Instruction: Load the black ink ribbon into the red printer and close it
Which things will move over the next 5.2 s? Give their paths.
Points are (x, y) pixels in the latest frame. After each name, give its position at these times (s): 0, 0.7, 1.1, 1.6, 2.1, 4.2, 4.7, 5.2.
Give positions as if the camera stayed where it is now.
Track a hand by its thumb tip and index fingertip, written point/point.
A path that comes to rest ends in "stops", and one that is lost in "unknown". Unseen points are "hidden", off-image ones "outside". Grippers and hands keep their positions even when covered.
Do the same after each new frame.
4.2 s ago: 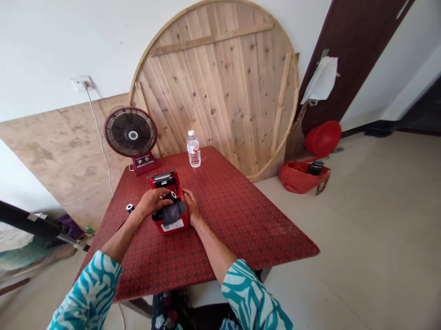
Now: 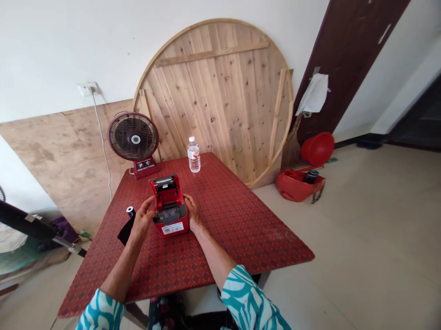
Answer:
red printer with black lid: (170, 210) (171, 210) (169, 209) (171, 209) (171, 210) (171, 208) (171, 207) (169, 199)
black ink ribbon roll: (170, 208) (170, 202) (145, 189) (146, 202) stops
black ink ribbon roll: (131, 213) (131, 213) (131, 213) (131, 213) (132, 215) (160, 204) (168, 214) (161, 216)
left hand: (155, 211)/(156, 197) (170, 206)/(175, 202) (145, 192)/(147, 182) (146, 202)/(144, 197) (135, 217)/(135, 211) (149, 203)/(167, 189) (164, 207)/(169, 201) (173, 216)/(173, 216)

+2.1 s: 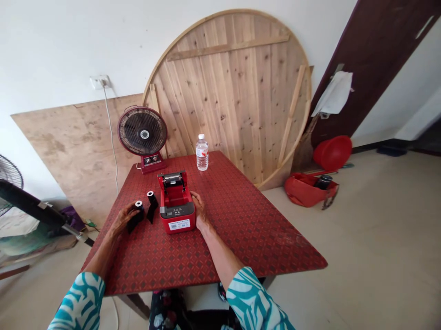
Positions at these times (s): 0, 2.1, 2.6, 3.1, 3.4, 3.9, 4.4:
red printer with black lid: (177, 206) (177, 205) (178, 204) (176, 196) (176, 196) (175, 202) (175, 202)
black ink ribbon roll: (139, 209) (173, 200) (179, 210) (176, 212) (180, 215) (165, 215) (170, 235)
left hand: (142, 211)/(141, 205) (158, 198)/(175, 185) (171, 203)/(176, 197) (183, 213)/(181, 213) (187, 214)/(184, 214) (169, 208)/(168, 214) (175, 240)/(173, 220)
right hand: (192, 196)/(189, 193) (192, 196)/(189, 192) (192, 196)/(189, 192) (192, 197)/(189, 193) (192, 196)/(189, 193) (185, 221)/(183, 199) (184, 203)/(181, 207)

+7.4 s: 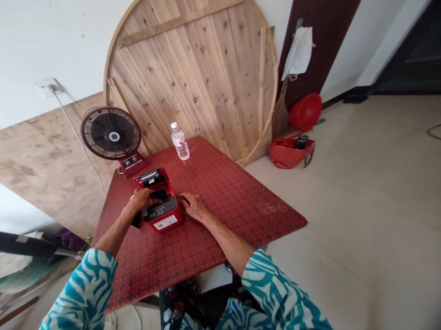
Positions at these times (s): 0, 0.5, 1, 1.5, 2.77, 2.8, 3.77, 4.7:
red printer with black lid: (161, 203) (161, 203) (161, 203) (161, 203) (161, 203) (161, 203) (161, 203) (166, 210)
black ink ribbon roll: (158, 195) (152, 188) (143, 198) (146, 194) (162, 203) (162, 203) (159, 206) hidden
left hand: (159, 201)/(158, 200) (152, 194)/(150, 191) (139, 202)/(139, 189) (148, 197)/(148, 183) (159, 208)/(163, 204) (159, 208)/(164, 205) (168, 219)/(171, 220) (148, 204)/(145, 197)

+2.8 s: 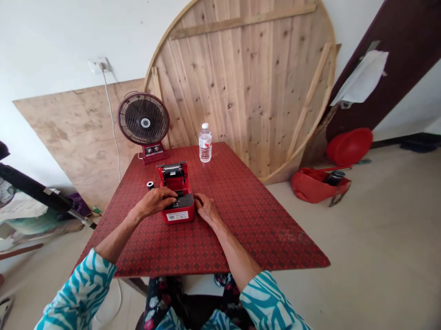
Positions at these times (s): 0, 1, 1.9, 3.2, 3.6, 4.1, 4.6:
left hand: (173, 199)/(178, 197) (181, 212)/(182, 213) (163, 192)/(161, 185) (163, 204)/(162, 187) (165, 203)/(163, 192) stops

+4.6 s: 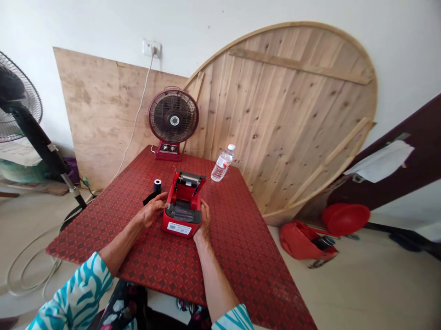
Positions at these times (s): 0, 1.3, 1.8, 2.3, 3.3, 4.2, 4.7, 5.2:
black ink ribbon roll: (157, 186) (157, 186) (157, 186) (157, 186) (185, 195) (186, 204) stops
black ink ribbon roll: (183, 205) (185, 199) (141, 174) (140, 187) stops
left hand: (167, 206)/(170, 193) (183, 202)/(190, 202) (143, 177)/(140, 170) (145, 181)/(149, 174) (185, 198)/(186, 191) (183, 211)/(186, 207) (181, 219)/(184, 217) (176, 223)/(183, 218)

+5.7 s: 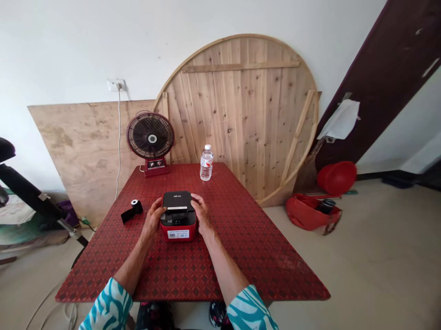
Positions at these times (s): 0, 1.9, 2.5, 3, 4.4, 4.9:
black ink ribbon roll: hidden (177, 211) (178, 204) (150, 195) hidden (156, 198)
black ink ribbon roll: (136, 206) (136, 206) (136, 206) (136, 206) (169, 201) (177, 205)
left hand: (166, 206)/(164, 197) (168, 204)/(169, 196) (178, 209)/(182, 207) (149, 195)/(150, 190) (170, 204)/(171, 198) (179, 210)/(182, 211)

